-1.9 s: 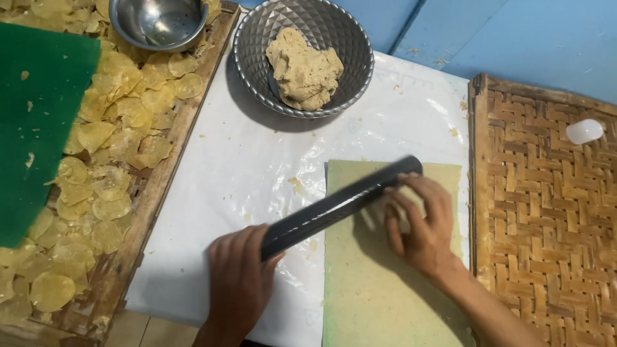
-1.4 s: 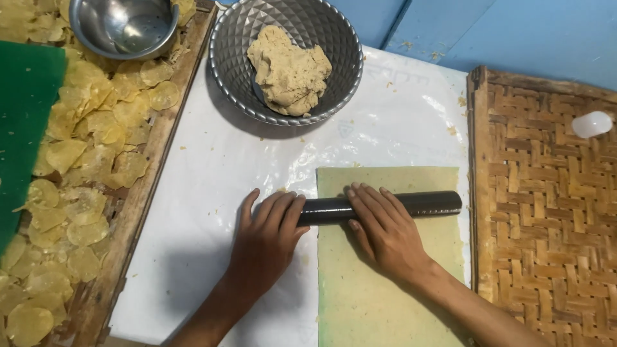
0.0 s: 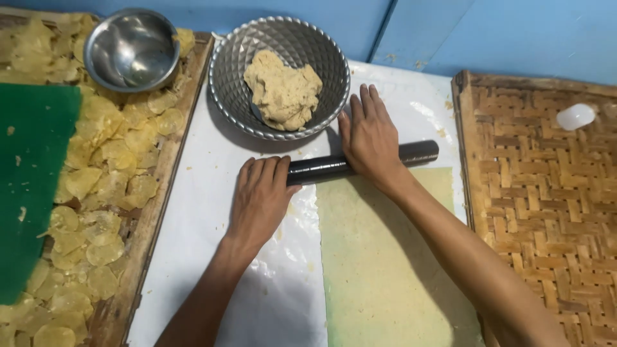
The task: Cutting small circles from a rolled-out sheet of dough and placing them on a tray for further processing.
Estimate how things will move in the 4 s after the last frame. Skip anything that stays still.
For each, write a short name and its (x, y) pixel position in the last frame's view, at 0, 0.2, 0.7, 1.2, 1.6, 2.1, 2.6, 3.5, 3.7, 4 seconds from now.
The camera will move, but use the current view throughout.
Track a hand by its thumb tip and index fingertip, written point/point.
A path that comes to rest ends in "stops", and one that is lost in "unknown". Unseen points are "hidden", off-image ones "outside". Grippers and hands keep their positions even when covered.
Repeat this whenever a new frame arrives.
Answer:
black rolling pin: (342, 165) (321, 166) (199, 240) (187, 212) stops
small white plastic cup cutter: (576, 117) (576, 117) (576, 117) (562, 124) (355, 204) (332, 199) (329, 195) (365, 203) (350, 201) (346, 195)
left hand: (299, 186)/(287, 155) (295, 198)/(274, 171) (214, 295)/(200, 291) (287, 235)/(289, 210) (294, 197)/(309, 191) (297, 194)/(307, 195) (295, 191)/(309, 186) (298, 190)/(308, 192) stops
right hand: (341, 115)/(353, 96) (379, 138)/(395, 113) (521, 130)/(537, 119) (561, 119)/(582, 112) (351, 221)/(349, 189) (325, 208)/(324, 183) (317, 200)/(331, 188) (358, 216)/(362, 189) (343, 211)/(345, 187) (333, 202)/(347, 186)

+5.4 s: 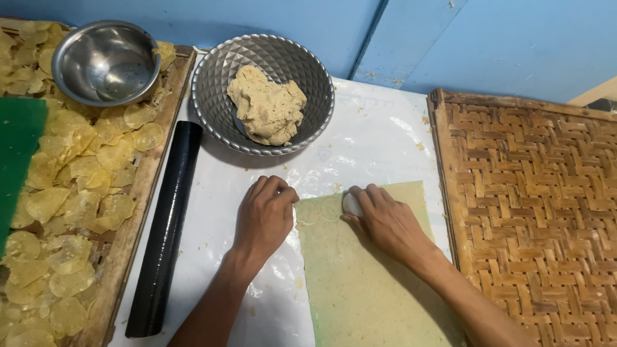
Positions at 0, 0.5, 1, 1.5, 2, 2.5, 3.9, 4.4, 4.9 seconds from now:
small white plastic cup cutter: (353, 203) (347, 201) (358, 205) (379, 202) (372, 198) (392, 197) (434, 198) (419, 195) (416, 195)
right hand: (350, 214)/(352, 193) (345, 209)/(352, 193) (352, 213)/(356, 194) (374, 212)/(378, 192) (368, 205)/(375, 196) (386, 206)/(391, 186) (425, 205)/(437, 189) (410, 198)/(422, 193) (408, 200)/(420, 195)

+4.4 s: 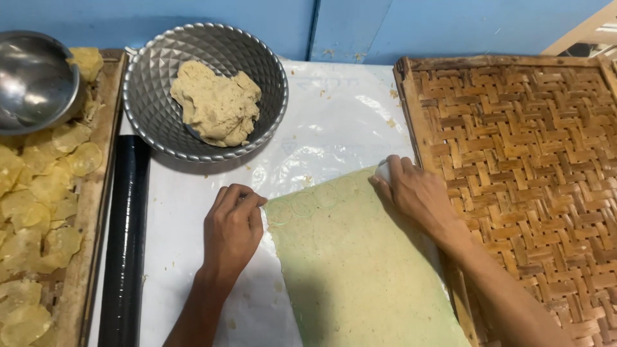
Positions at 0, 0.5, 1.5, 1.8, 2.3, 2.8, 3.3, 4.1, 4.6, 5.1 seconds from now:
small white plastic cup cutter: (387, 172) (384, 172) (277, 232) (274, 232) (284, 235) (308, 229) (306, 225) (334, 219) stops
right hand: (378, 176)/(390, 169) (376, 179)/(388, 171) (268, 243)/(286, 221) (271, 245)/(280, 223) (277, 244)/(282, 223) (298, 242)/(308, 213) (301, 236)/(308, 213) (330, 231)/(333, 205) (325, 228)/(332, 209) (323, 226)/(327, 208)

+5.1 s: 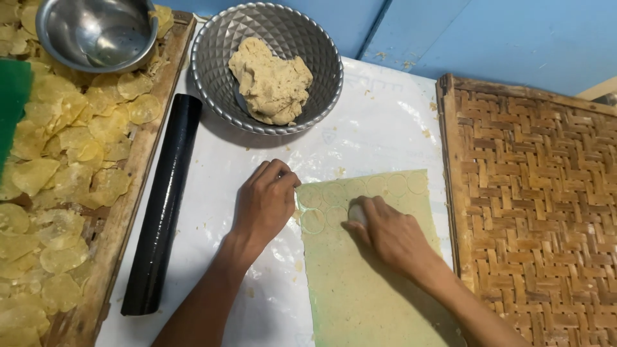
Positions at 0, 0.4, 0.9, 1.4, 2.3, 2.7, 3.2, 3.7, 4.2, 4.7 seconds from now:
small white plastic cup cutter: (359, 213) (384, 211) (378, 208) (383, 211) (401, 207) (422, 209) (431, 209) (427, 206) (407, 195) (407, 195)
left hand: (286, 184)/(295, 188) (286, 185)/(296, 188) (287, 186)/(296, 188) (285, 188)/(296, 192) (286, 189)/(297, 191) (291, 190)/(294, 190) (298, 197)/(297, 198) (279, 181)/(276, 181) stops
right hand: (349, 220)/(354, 204) (379, 219)/(386, 199) (373, 215)/(381, 203) (377, 218)/(381, 203) (396, 212)/(402, 202) (412, 214)/(418, 200) (428, 210)/(437, 199) (417, 213)/(431, 195) (400, 197)/(407, 187) (399, 200)/(407, 191)

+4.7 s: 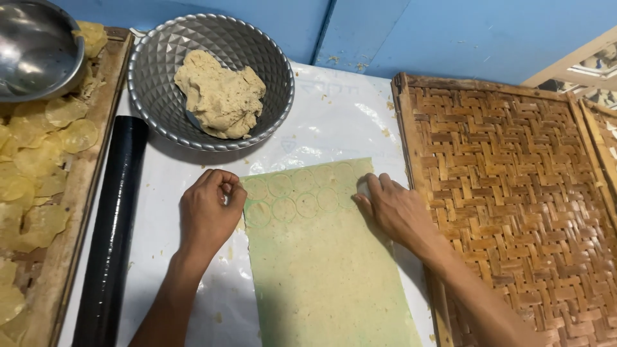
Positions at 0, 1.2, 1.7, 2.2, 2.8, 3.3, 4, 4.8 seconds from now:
small white plastic cup cutter: (366, 189) (388, 169) (264, 229) (259, 231) (286, 223) (290, 226) (288, 222) (312, 217)
left hand: (237, 190)/(236, 190) (236, 189)/(244, 179) (234, 188)/(238, 179) (235, 190)/(239, 179) (238, 188)/(245, 184) stops
right hand: (359, 194)/(367, 186) (390, 157)/(383, 159) (255, 244)/(267, 214) (247, 239)/(269, 224) (271, 236)/(280, 212) (282, 238)/(291, 211) (281, 229)/(292, 212) (301, 227)/(313, 203)

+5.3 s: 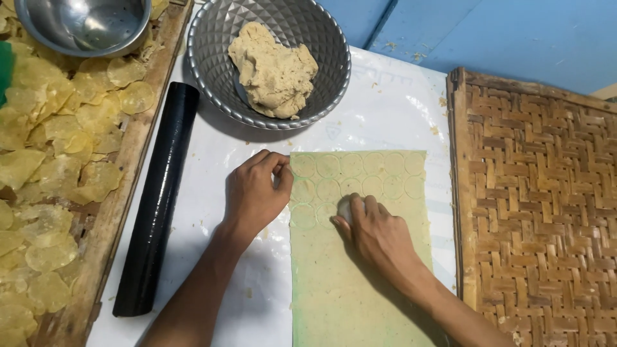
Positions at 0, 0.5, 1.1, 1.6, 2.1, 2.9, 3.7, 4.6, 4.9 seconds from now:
small white plastic cup cutter: (348, 209) (392, 222) (377, 217) (374, 215) (399, 223) (401, 219) (400, 220) (427, 222) (423, 220)
left hand: (283, 171)/(286, 170) (283, 179)/(286, 177) (285, 177)/(288, 177) (286, 176)/(289, 177) (285, 179)/(288, 177) (287, 176)/(290, 178) (287, 179)/(290, 178) (293, 176)/(298, 177) (293, 175)/(298, 176)
right hand: (337, 216)/(352, 201) (379, 231)/(396, 209) (365, 221)/(380, 212) (364, 220)/(376, 211) (391, 227)/(399, 213) (391, 220)/(402, 215) (392, 226)/(404, 216) (428, 229)/(427, 210) (417, 221)/(425, 215)

